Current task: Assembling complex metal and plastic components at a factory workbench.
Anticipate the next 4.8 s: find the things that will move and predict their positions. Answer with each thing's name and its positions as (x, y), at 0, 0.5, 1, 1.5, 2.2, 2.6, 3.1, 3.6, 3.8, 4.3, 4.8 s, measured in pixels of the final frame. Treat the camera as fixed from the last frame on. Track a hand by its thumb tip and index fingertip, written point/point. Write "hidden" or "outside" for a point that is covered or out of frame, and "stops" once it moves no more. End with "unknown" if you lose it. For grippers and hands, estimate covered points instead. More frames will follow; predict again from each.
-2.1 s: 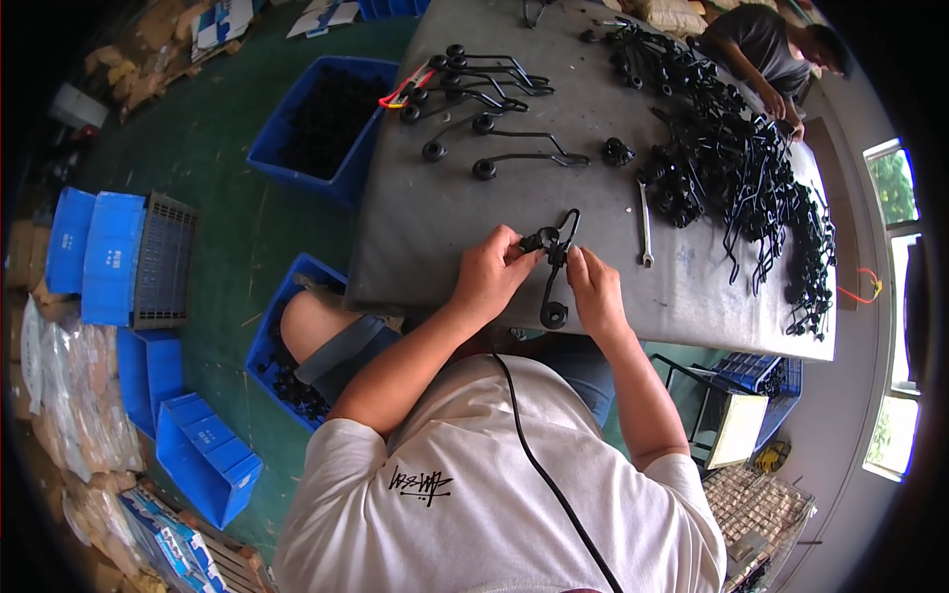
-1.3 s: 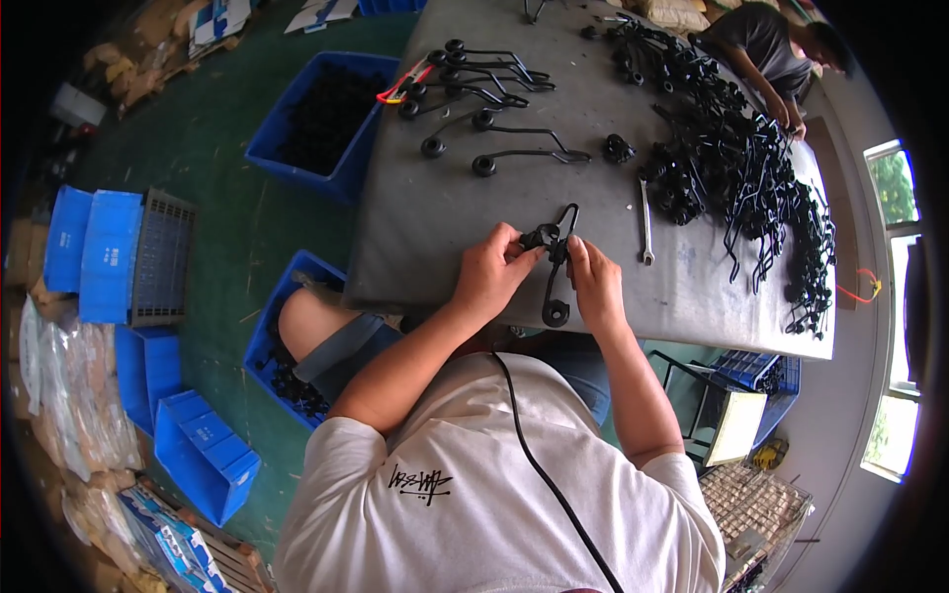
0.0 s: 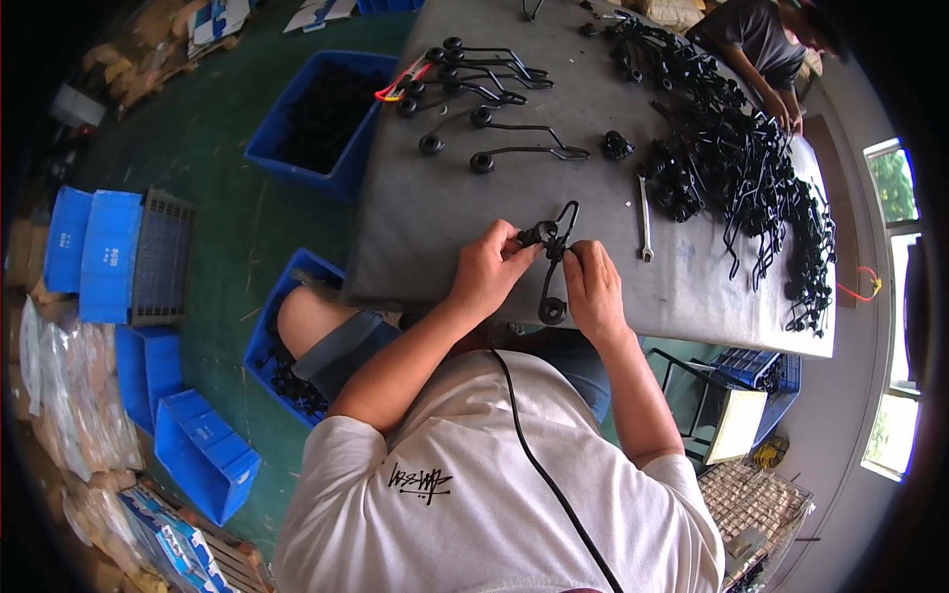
black wheeled wire frame with clamp: (553, 248) (553, 248) (552, 246) (553, 243) (538, 227) (540, 230) (544, 233) (544, 231) (542, 229) (296, 263) (284, 373)
silver wrench: (645, 216) (645, 216) (645, 216) (645, 216) (639, 210) (612, 290) (602, 266) (627, 248) (602, 260) (642, 220) (642, 220)
black wire frame with two wheels: (528, 138) (528, 138) (528, 138) (528, 138) (528, 138) (528, 138) (528, 138) (528, 138) (528, 138) (539, 131) (547, 127)
left hand: (537, 249)/(518, 241) (536, 252)/(517, 242) (535, 248)/(515, 240) (536, 247)/(519, 238) (523, 238)/(505, 219) (524, 253)/(505, 222) (523, 256)/(511, 224) (523, 257)/(512, 225) (521, 258)/(513, 224) (296, 288)/(269, 278) (308, 383)/(294, 374)
right hand: (567, 255)/(576, 255) (574, 244)/(566, 275) (585, 241)/(573, 263) (570, 244)/(571, 253) (636, 216)/(649, 203) (594, 271)/(603, 270) (573, 258)/(582, 252) (608, 243)/(609, 246) (575, 253)/(580, 248) (649, 214)/(651, 212) (577, 142)/(567, 115)

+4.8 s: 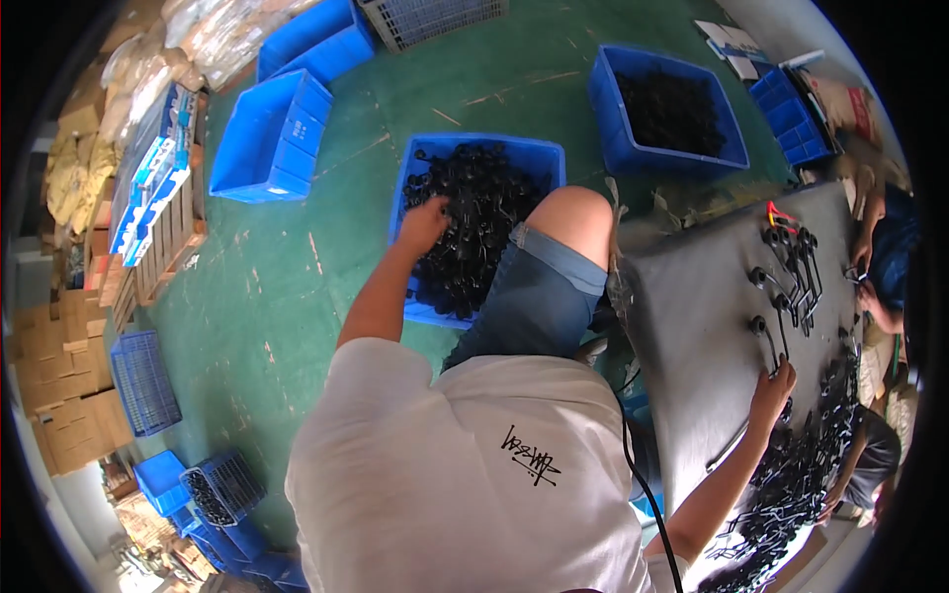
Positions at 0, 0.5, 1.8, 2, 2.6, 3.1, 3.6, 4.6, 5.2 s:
black wire frame with two wheels: (776, 341) (725, 377) (736, 343) (736, 343) (736, 343) (736, 343) (736, 343) (736, 343) (745, 344)
black plastic clamp: (777, 400) (777, 400) (700, 393) (706, 406) hidden hidden (715, 421) (700, 394) (700, 380)
left hand: (447, 220)/(445, 200) (645, 206)/(655, 178) (706, 400)/(734, 399) (724, 405)/(718, 403) (741, 431)/(745, 423) (731, 422)/(735, 415) (724, 412)/(731, 405) (707, 399)/(732, 400) (731, 354)/(762, 339)
right hand: (769, 367)/(786, 350) (732, 393)/(742, 372) (718, 428)/(731, 419) (711, 421)/(715, 415) (750, 441)/(743, 439) (737, 443)/(742, 436) (726, 432)/(724, 426) (717, 432)/(730, 425) (708, 410)/(728, 406)

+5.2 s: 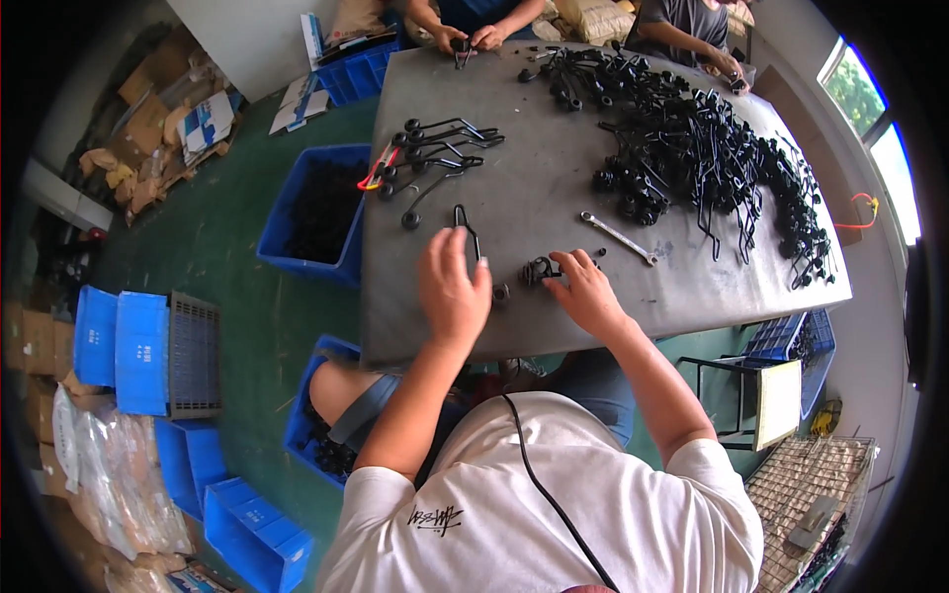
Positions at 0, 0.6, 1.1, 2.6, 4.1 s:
black wire frame with two wheels: (469, 248) (501, 268) stops
black plastic clamp: (538, 270) (531, 255) (511, 264) (495, 260) (496, 258)
left hand: (481, 262)/(462, 229) (491, 286)/(482, 277) (492, 267)/(486, 261) (496, 281)/(490, 248) (498, 281)/(495, 247)
right hand: (549, 282)/(553, 255) (547, 265)/(534, 240) (527, 273)/(510, 249) (532, 275)/(532, 249) (517, 261)/(522, 258)

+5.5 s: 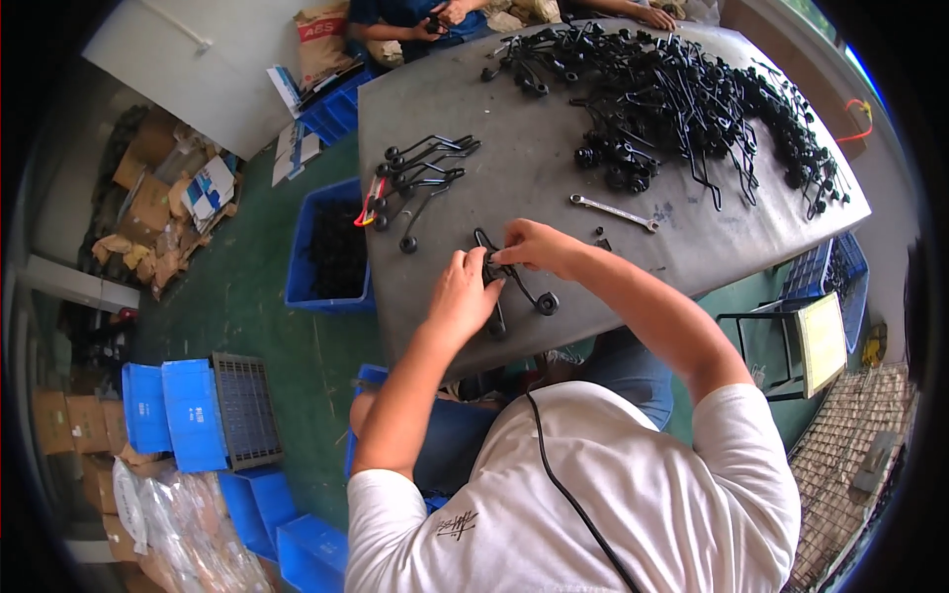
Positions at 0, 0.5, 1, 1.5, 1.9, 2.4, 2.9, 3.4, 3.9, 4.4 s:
black wire frame with two wheels: (501, 276) (499, 274) (498, 275) (501, 271) (506, 272) (518, 276) (519, 275) (516, 276) (518, 278) (526, 281)
black plastic clamp: (492, 265) (496, 270) (486, 265) (491, 260) (489, 263) (501, 265) (501, 266) (499, 267) (503, 269) (511, 270)
small black plastic clamp cap: (603, 245) (603, 245) (603, 245) (600, 246) (597, 248) (565, 260) (550, 265) (534, 264) (517, 271) (525, 271)
left hand: (497, 283)/(479, 248) (498, 277)/(476, 241) (490, 282)/(463, 275) (495, 274)/(470, 272) (487, 275)/(473, 280) (497, 275)/(491, 284) (496, 275)/(493, 284) (494, 276)/(492, 286) (496, 278)/(495, 287) (504, 279)/(500, 289)
right hand: (496, 267)/(503, 257) (492, 258)/(495, 267) (493, 257)/(495, 268) (580, 241)/(586, 222) (601, 250)/(594, 239) (567, 264)/(560, 248) (550, 273)/(550, 258) (535, 274)/(532, 256) (545, 271)/(548, 236) (595, 239)/(598, 231)

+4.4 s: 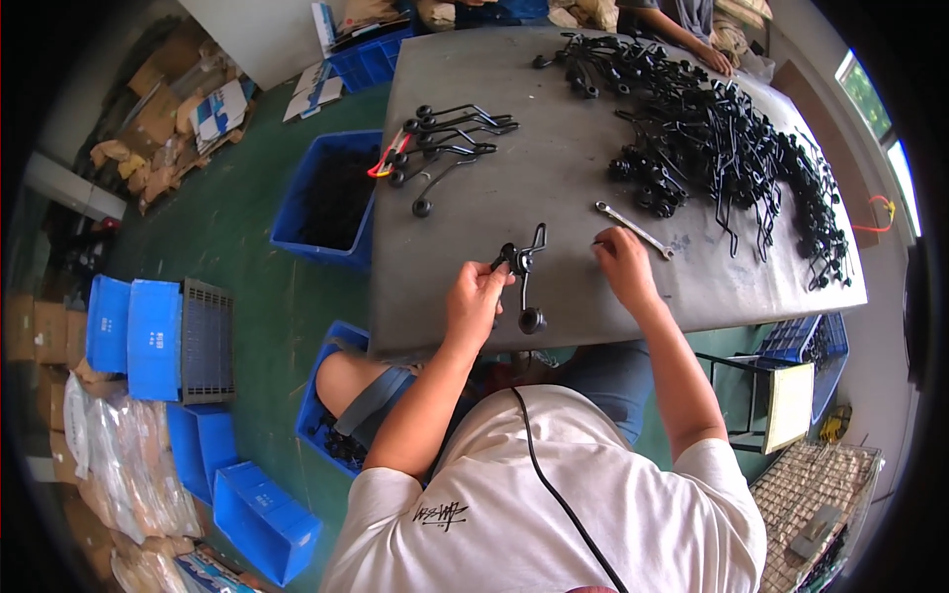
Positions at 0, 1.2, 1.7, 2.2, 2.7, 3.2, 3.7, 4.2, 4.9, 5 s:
silver wrench: (635, 230) (635, 230) (635, 230) (635, 230) (635, 230) (635, 230) (635, 230) (608, 228) (540, 309) (535, 312)
black wire frame with two wheels: (525, 271) (542, 262) (543, 261) (541, 263) (537, 275) (528, 279) (523, 269) (513, 261) stops
black plastic clamp: (512, 256) (528, 242) (528, 242) (528, 242) (528, 253) (516, 260) (505, 260) (501, 250) stops
small black nut: (598, 243) (547, 246) (550, 246) (549, 250) (543, 256) (536, 263) (532, 268) (525, 259) stops
left hand: (503, 264)/(496, 273) (525, 256)/(507, 257) (525, 257)/(507, 256) (525, 257)/(508, 258) (514, 266)/(502, 263) (510, 270)/(497, 275) (506, 272)/(490, 270) (500, 270)/(475, 255) (502, 279)/(484, 256) (501, 279)/(485, 256)
right hand: (601, 246)/(605, 239) (546, 246)/(551, 247) (556, 248)/(553, 241) (554, 252)/(550, 250) (540, 257)/(553, 264) (539, 253)/(549, 272) (533, 257)/(540, 276) (611, 237)/(612, 225) (543, 305)/(539, 300) (545, 304)/(538, 300)

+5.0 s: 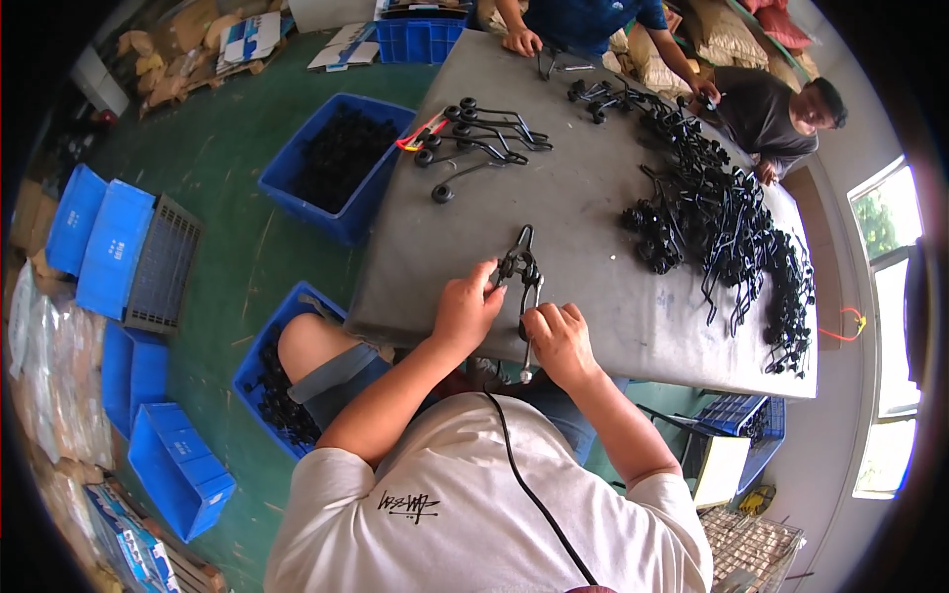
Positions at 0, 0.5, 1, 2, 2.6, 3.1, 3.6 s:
silver wrench: (531, 329) (611, 236) hidden hidden hidden (654, 289) (654, 289)
black wire frame with two wheels: (526, 276) (516, 277) (237, 361) hidden hidden hidden hidden
black plastic clamp: (516, 262) (503, 263) (229, 361) hidden hidden hidden hidden
black wire frame with two wheels: hidden hidden hidden (514, 267) (504, 246) (498, 238) (498, 238)
black plastic clamp: hidden hidden hidden (635, 220) (603, 221) (577, 268) (573, 266)
left hand: (503, 290)/(495, 263) (493, 284)/(486, 257) (236, 380)/(218, 371) (501, 302)/(517, 258) (504, 272)/(494, 228) (554, 278)/(569, 247) (556, 269)/(569, 246)
right hand: (536, 325)/(533, 319) (595, 233)/(594, 245) (551, 192)/(554, 188) (580, 267)/(590, 248) (593, 224)/(605, 212) (583, 273)/(588, 267) (584, 276)/(587, 268)

